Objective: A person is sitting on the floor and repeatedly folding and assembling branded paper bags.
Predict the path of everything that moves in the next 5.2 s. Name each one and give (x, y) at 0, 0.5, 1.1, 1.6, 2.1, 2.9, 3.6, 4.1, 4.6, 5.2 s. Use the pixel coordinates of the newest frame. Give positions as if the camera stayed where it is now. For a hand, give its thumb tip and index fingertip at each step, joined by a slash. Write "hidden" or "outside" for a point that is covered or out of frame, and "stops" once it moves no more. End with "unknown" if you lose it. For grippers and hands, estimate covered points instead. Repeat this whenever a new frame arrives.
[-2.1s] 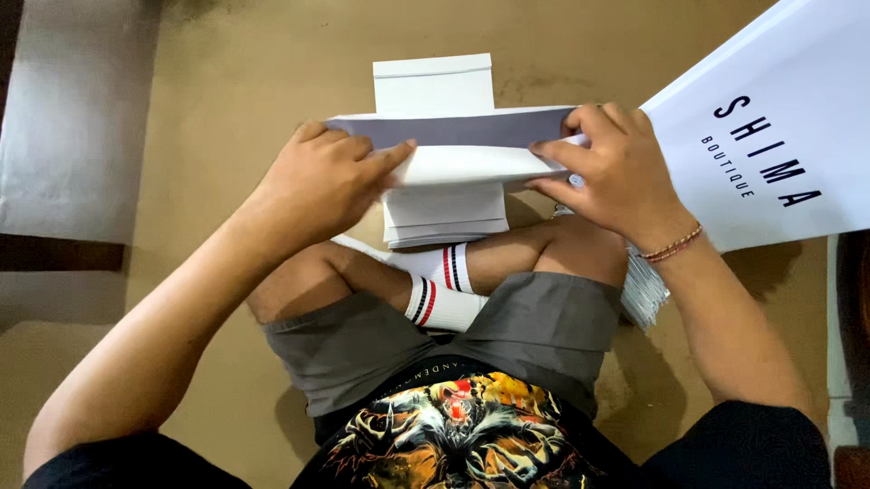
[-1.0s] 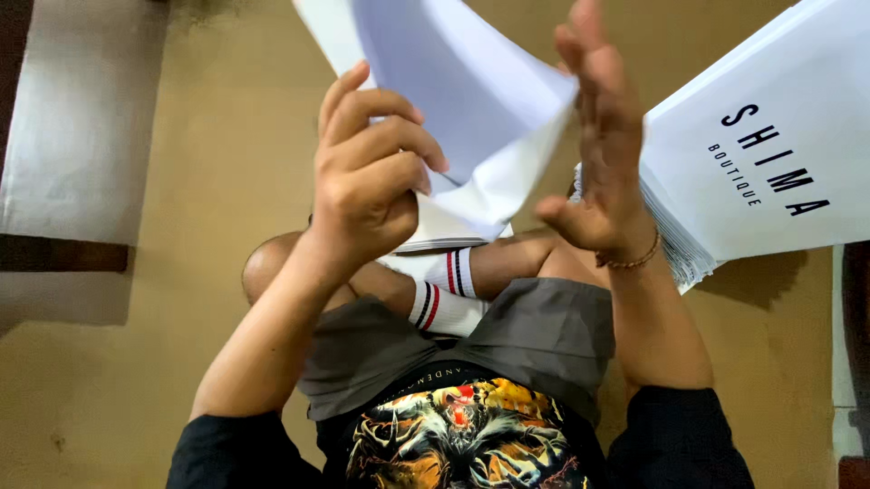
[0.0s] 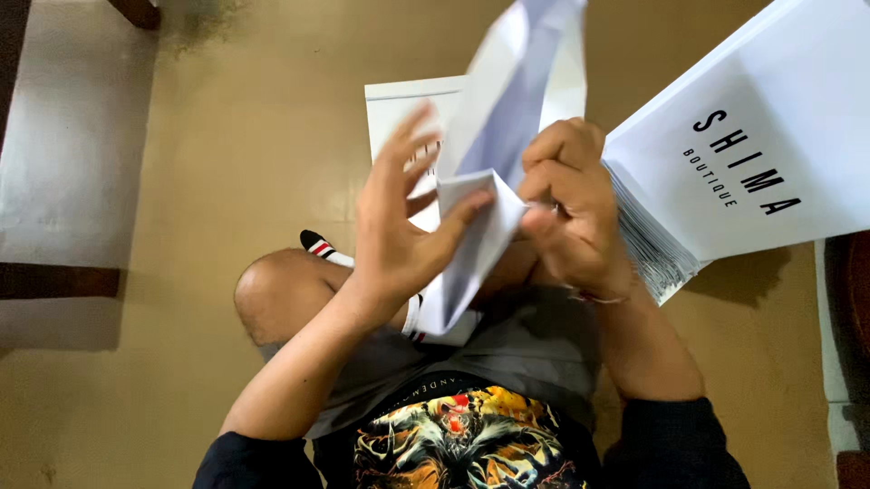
white SHIMA paper bag: (496, 170) (581, 168) (439, 201) (433, 195) (492, 218) (531, 190) (760, 159) stops
white SHIMA paper bag: (401, 115) (401, 115) (401, 115) (401, 115) (401, 115) (424, 156) (431, 169) (462, 165) (437, 202) (433, 211)
left hand: (483, 195)/(446, 141) (437, 194)/(447, 192) (408, 205)/(421, 222) (451, 215)/(401, 247) (447, 245)/(445, 203) (230, 183)/(199, 168) (401, 217)/(370, 198) (382, 216)/(378, 204) (400, 187)/(423, 138) (395, 180)/(415, 139)
right hand: (520, 217)/(526, 209) (623, 186)/(638, 181) (471, 263)/(491, 212) (458, 234)/(503, 240) (479, 239)/(473, 206) (575, 206)/(605, 180) (797, 244)/outside (529, 141)/(542, 75) (498, 175)/(472, 162) (506, 198)/(449, 207)

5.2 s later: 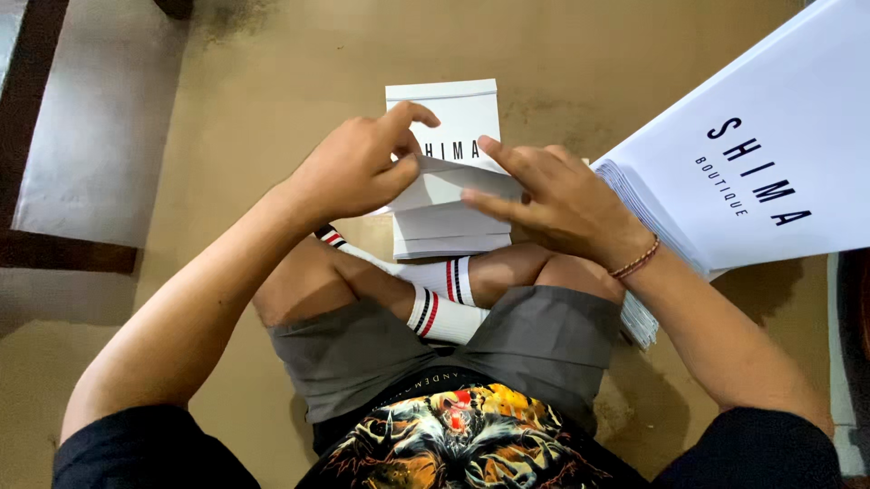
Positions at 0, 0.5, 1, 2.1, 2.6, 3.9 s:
white SHIMA paper bag: (449, 194) (461, 204) (465, 183) (446, 170) (458, 155) (592, 162)
left hand: (413, 165)/(435, 127) (462, 219)/(482, 205) (385, 187)/(402, 172) (389, 194)/(392, 182) (394, 154)/(399, 210) (441, 173)/(448, 173)
right hand: (520, 189)/(464, 194) (501, 241)/(499, 240) (559, 201)/(553, 192) (502, 180)/(503, 184) (502, 268)/(495, 160) (669, 171)/(672, 187)

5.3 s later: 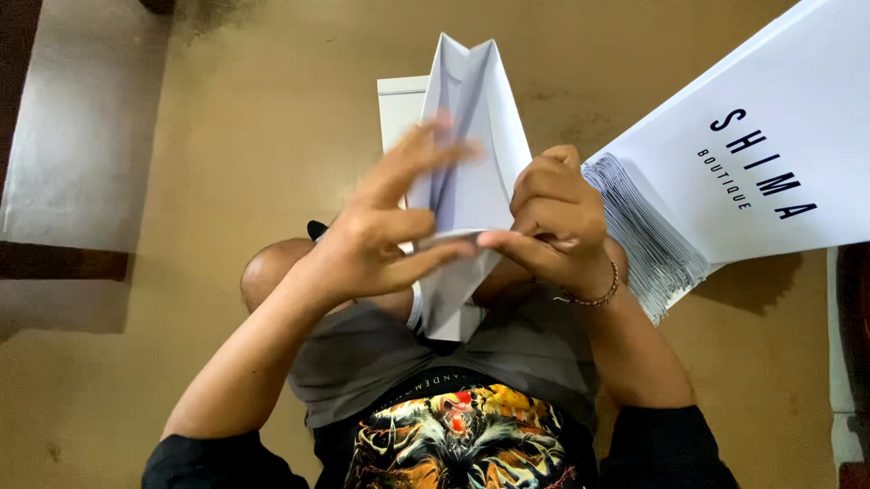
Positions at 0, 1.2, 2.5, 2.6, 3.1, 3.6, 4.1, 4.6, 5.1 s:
white SHIMA paper bag: (469, 190) (775, 152) (771, 171) stops
white SHIMA paper bag: (400, 115) (400, 115) (474, 150) (453, 163) (447, 183) (438, 191) (451, 182) (449, 182) (444, 171)
left hand: (469, 251)/(406, 245) (371, 130)/(363, 93) (388, 200)/(389, 197) (408, 204)/(379, 155) (395, 188)/(419, 153) (384, 145)/(401, 116) (381, 197)/(376, 190) (385, 198)/(396, 173) (419, 206)/(384, 211)
right hand: (476, 237)/(529, 243) (849, 179)/outside (541, 114)/(546, 48) (532, 108)/(521, 77) (496, 176)/(476, 136) (474, 233)/(480, 227) (538, 189)/(576, 179) (521, 198)/(534, 171) (462, 191)/(469, 195)

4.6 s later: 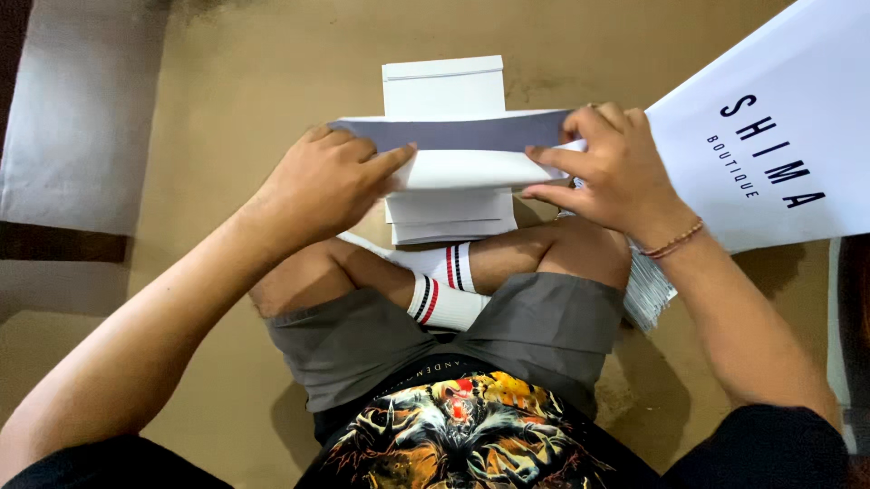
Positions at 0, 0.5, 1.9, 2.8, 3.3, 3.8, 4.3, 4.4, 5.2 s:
white SHIMA paper bag: (455, 166) (451, 155) (491, 141) (524, 138) (459, 186) (478, 175) (516, 198) (541, 170) (643, 142)
left hand: (391, 182)/(402, 157) (424, 191)/(390, 196) (505, 203)/(440, 215) (463, 155)/(495, 103) (451, 278)/(445, 214) (480, 255)/(426, 243) (454, 204)/(456, 194) (514, 331)/(492, 237) (415, 114)/(413, 44)
right hand: (527, 184)/(541, 156) (469, 175)/(476, 180) (501, 135)/(552, 184) (540, 207)/(574, 229) (463, 256)/(503, 198) (513, 220)/(538, 237) (497, 230)/(499, 191) (500, 250)/(483, 210) (802, 163)/(837, 165)

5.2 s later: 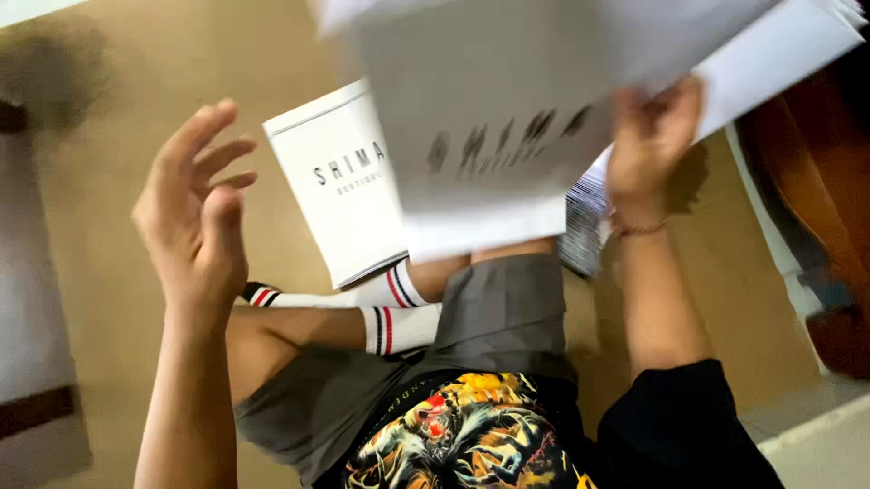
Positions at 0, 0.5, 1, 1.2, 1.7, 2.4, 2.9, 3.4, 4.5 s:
white SHIMA paper bag: (496, 115) (644, 72) (588, 84) stops
white SHIMA paper bag: (347, 190) (347, 190) (338, 184) (333, 187) (334, 187) (310, 216) (275, 267) (260, 277) (293, 234)
left hand: (227, 184)/(210, 115) (353, 238)/(304, 235) (319, 233)/(308, 226) (312, 234)/(304, 229) (328, 233)/(321, 233) (339, 252)/(300, 196) (315, 235)/(297, 215) (309, 217)/(319, 219) (309, 260)/(295, 233)
right hand: (626, 89)/(652, 81) (705, 112)/(757, 85) (444, 172)/(442, 146) (404, 215)/(422, 171) (396, 209)/(424, 180) (416, 131)/(382, 116) (407, 193)/(366, 190) (386, 213)/(372, 209) (421, 204)/(427, 182)

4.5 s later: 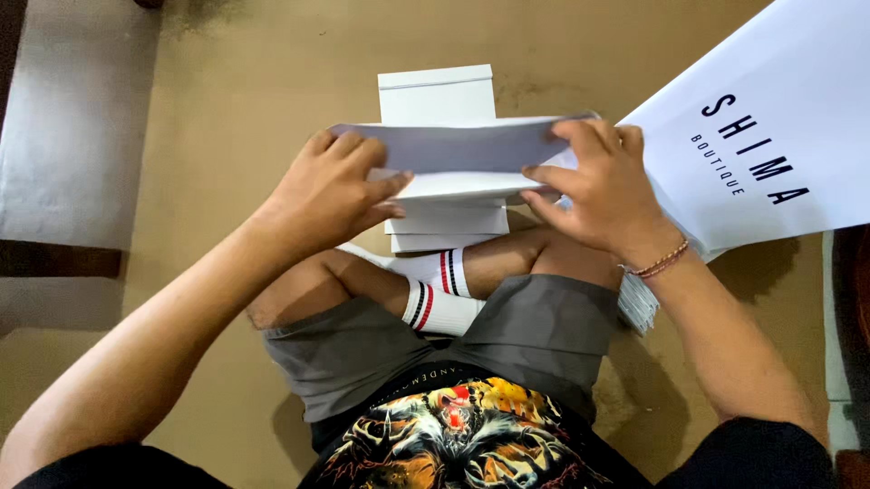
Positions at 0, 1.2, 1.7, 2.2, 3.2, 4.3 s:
white SHIMA paper bag: (459, 174) (451, 165) (468, 163) (507, 149) (457, 170) (503, 178)
left hand: (402, 211)/(400, 182) (399, 147)/(403, 207) (463, 190)/(428, 211) (463, 161)/(465, 132) (404, 151)/(396, 205) (474, 266)/(487, 198)
right hand: (524, 195)/(540, 177) (494, 268)/(480, 174) (489, 163)/(524, 193) (526, 185)/(505, 183) (491, 263)/(527, 142) (476, 211)/(486, 167)

